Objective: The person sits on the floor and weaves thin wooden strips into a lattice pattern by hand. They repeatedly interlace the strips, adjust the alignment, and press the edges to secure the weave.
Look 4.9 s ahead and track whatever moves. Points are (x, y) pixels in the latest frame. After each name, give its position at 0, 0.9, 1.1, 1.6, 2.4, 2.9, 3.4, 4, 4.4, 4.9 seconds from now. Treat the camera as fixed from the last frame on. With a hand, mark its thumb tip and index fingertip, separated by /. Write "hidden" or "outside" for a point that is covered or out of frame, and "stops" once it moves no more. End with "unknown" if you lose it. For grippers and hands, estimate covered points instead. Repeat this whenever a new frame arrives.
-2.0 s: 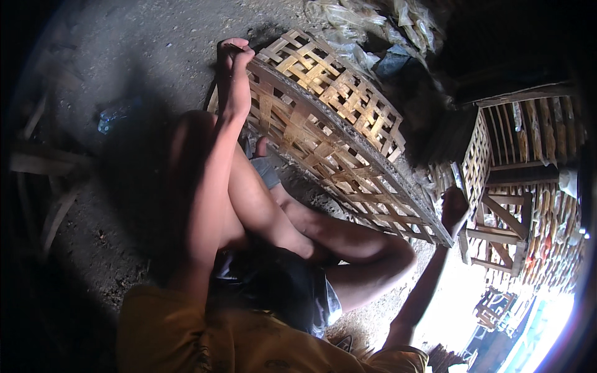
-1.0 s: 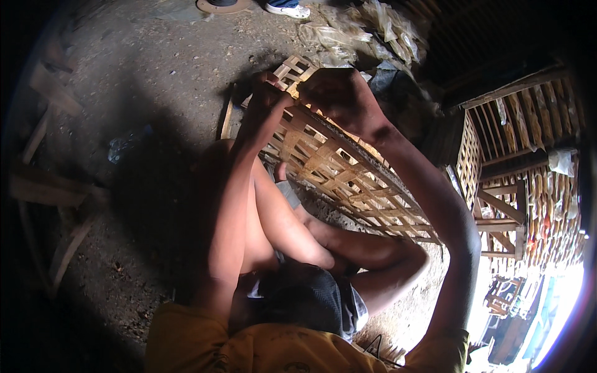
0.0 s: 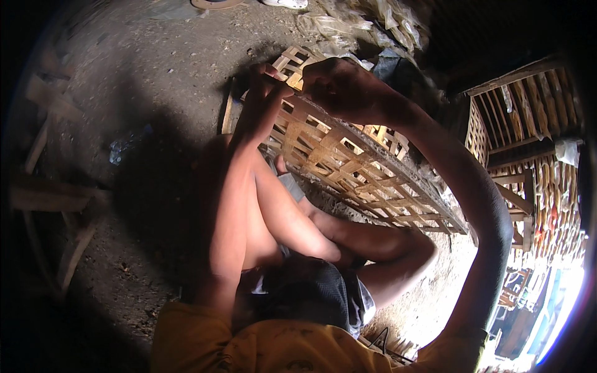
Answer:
left hand: (286, 87)/(273, 69) (286, 89)/(277, 73) (287, 89)/(276, 72) (282, 84)/(275, 75) (283, 89)/(273, 76) (292, 93)/(280, 74) (289, 88)/(284, 74) (286, 87)/(278, 76) stops
right hand: (308, 94)/(308, 91) (371, 128)/(371, 126) (386, 144)/(386, 143) (405, 157)/(405, 156) (393, 142)/(386, 126) (338, 110)/(328, 98) (358, 134)/(355, 118) (417, 146)/(416, 140) (382, 143)/(380, 134) (379, 146)/(377, 136)

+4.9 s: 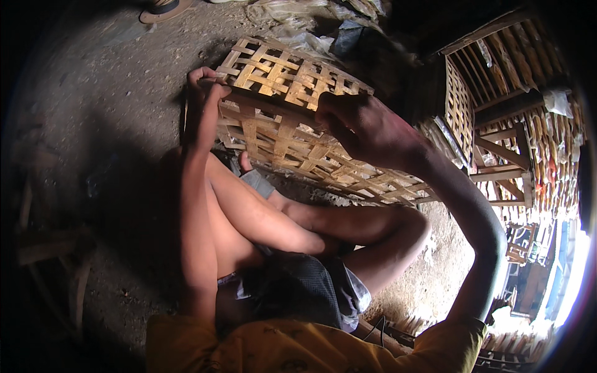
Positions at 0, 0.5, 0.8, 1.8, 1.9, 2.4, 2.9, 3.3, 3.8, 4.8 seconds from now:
woven bamboo lattice panel: (310, 154) (310, 149) (311, 150) (316, 154) (316, 153) (317, 146) (316, 150) (315, 154) (323, 153) (314, 148)
left hand: (221, 86)/(212, 74) (220, 86)/(211, 74) (221, 86)/(211, 73) (223, 85)/(215, 76) (221, 85)/(213, 76) (231, 84)/(221, 75) (233, 87)/(223, 75) (234, 86)/(223, 73) (241, 82)/(227, 70) (236, 81)/(225, 70)
right hand: (328, 125)/(323, 114) (333, 122)/(324, 111) (334, 115)/(328, 107) (337, 127)/(327, 113) (336, 127)/(324, 114) (402, 147)/(403, 152) (384, 139)/(378, 123) (355, 127)/(352, 114) (395, 145)/(392, 139) (399, 144)/(401, 139)

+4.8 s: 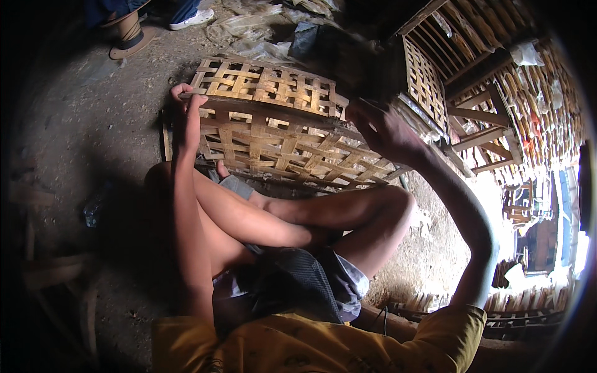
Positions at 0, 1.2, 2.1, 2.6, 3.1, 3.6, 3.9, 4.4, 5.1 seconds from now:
woven bamboo lattice panel: (282, 145) (286, 146) (275, 143) (274, 144) (271, 144) (282, 144) (282, 143) (280, 141) (299, 146)
left hand: (201, 97)/(191, 90) (201, 98)/(192, 90) (206, 96)/(194, 88) (210, 97)/(195, 88) (214, 94)/(200, 86) (223, 91)/(207, 86) (217, 93)/(201, 86) stops
right hand: (353, 120)/(354, 116) (367, 128)/(363, 122) (382, 135)/(375, 129) (277, 98)/(264, 86) (290, 108)/(281, 98) (368, 128)/(364, 123) (342, 108)/(341, 103) (362, 126)/(353, 118) (421, 139)/(420, 140)

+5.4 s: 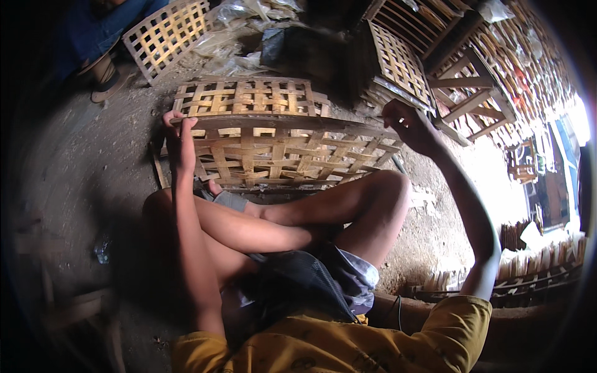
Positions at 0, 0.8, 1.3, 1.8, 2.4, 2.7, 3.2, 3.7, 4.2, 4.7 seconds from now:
woven bamboo lattice panel: (278, 151) (266, 153) (268, 150) (277, 149) (287, 137) (287, 137) (275, 149) (264, 149) (250, 147) (248, 149)
left hand: (191, 118)/(182, 117) (194, 119)/(184, 117) (192, 121)/(183, 116) (187, 120)/(177, 120) (257, 141)/(230, 111) (264, 143)/(246, 119) (164, 123)/(159, 120) (186, 123)/(190, 127) (194, 122)/(196, 124) (196, 120)/(197, 124)
right hand: (387, 119)/(385, 117) (347, 121)/(340, 118) (349, 113)/(345, 110) (339, 107)/(333, 102) (342, 107)/(331, 102) (343, 106)/(333, 102) (343, 108)/(331, 102) (330, 103)/(324, 97) (224, 110)/(213, 107) (226, 106)/(217, 104)

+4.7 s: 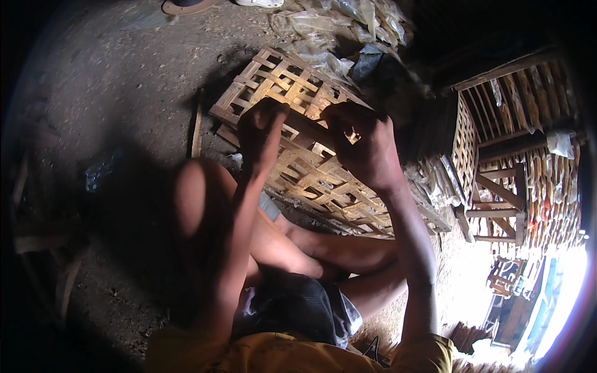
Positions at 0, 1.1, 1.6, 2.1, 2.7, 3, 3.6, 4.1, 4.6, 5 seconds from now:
left hand: (283, 108)/(279, 110) (286, 105)/(286, 110) (285, 102)/(283, 116) (283, 99)/(280, 118) (284, 99)/(282, 118) (283, 99)/(280, 119) (281, 99)/(280, 118) (280, 97)/(281, 115) (278, 97)/(277, 116) (276, 94)/(277, 113)
right hand: (336, 124)/(329, 116) (393, 154)/(384, 143) (395, 160)/(387, 153) (394, 165)/(385, 155) (388, 163)/(380, 154) (397, 172)/(388, 162) (390, 170)/(383, 160) (424, 181)/(418, 176) (410, 184)/(403, 178) (414, 185)/(410, 178)

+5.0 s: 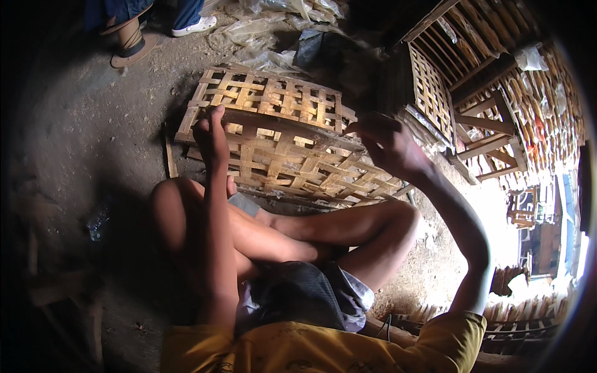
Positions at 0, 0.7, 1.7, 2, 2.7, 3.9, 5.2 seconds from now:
woven bamboo lattice panel: (287, 160) (293, 161) (302, 162) (304, 163) (304, 166) (301, 164) (313, 166)
left hand: (215, 104)/(224, 120) (218, 104)/(227, 109) (204, 103)/(214, 109) (205, 106)/(215, 112) (199, 113)/(205, 115) (202, 113)/(207, 114) (208, 110)/(214, 110)
right hand: (366, 137)/(356, 130) (404, 146)/(395, 140) (363, 140)/(357, 132) (406, 161)/(405, 155) (405, 155)/(409, 147) (321, 155)/(324, 145) (363, 159)/(363, 151)

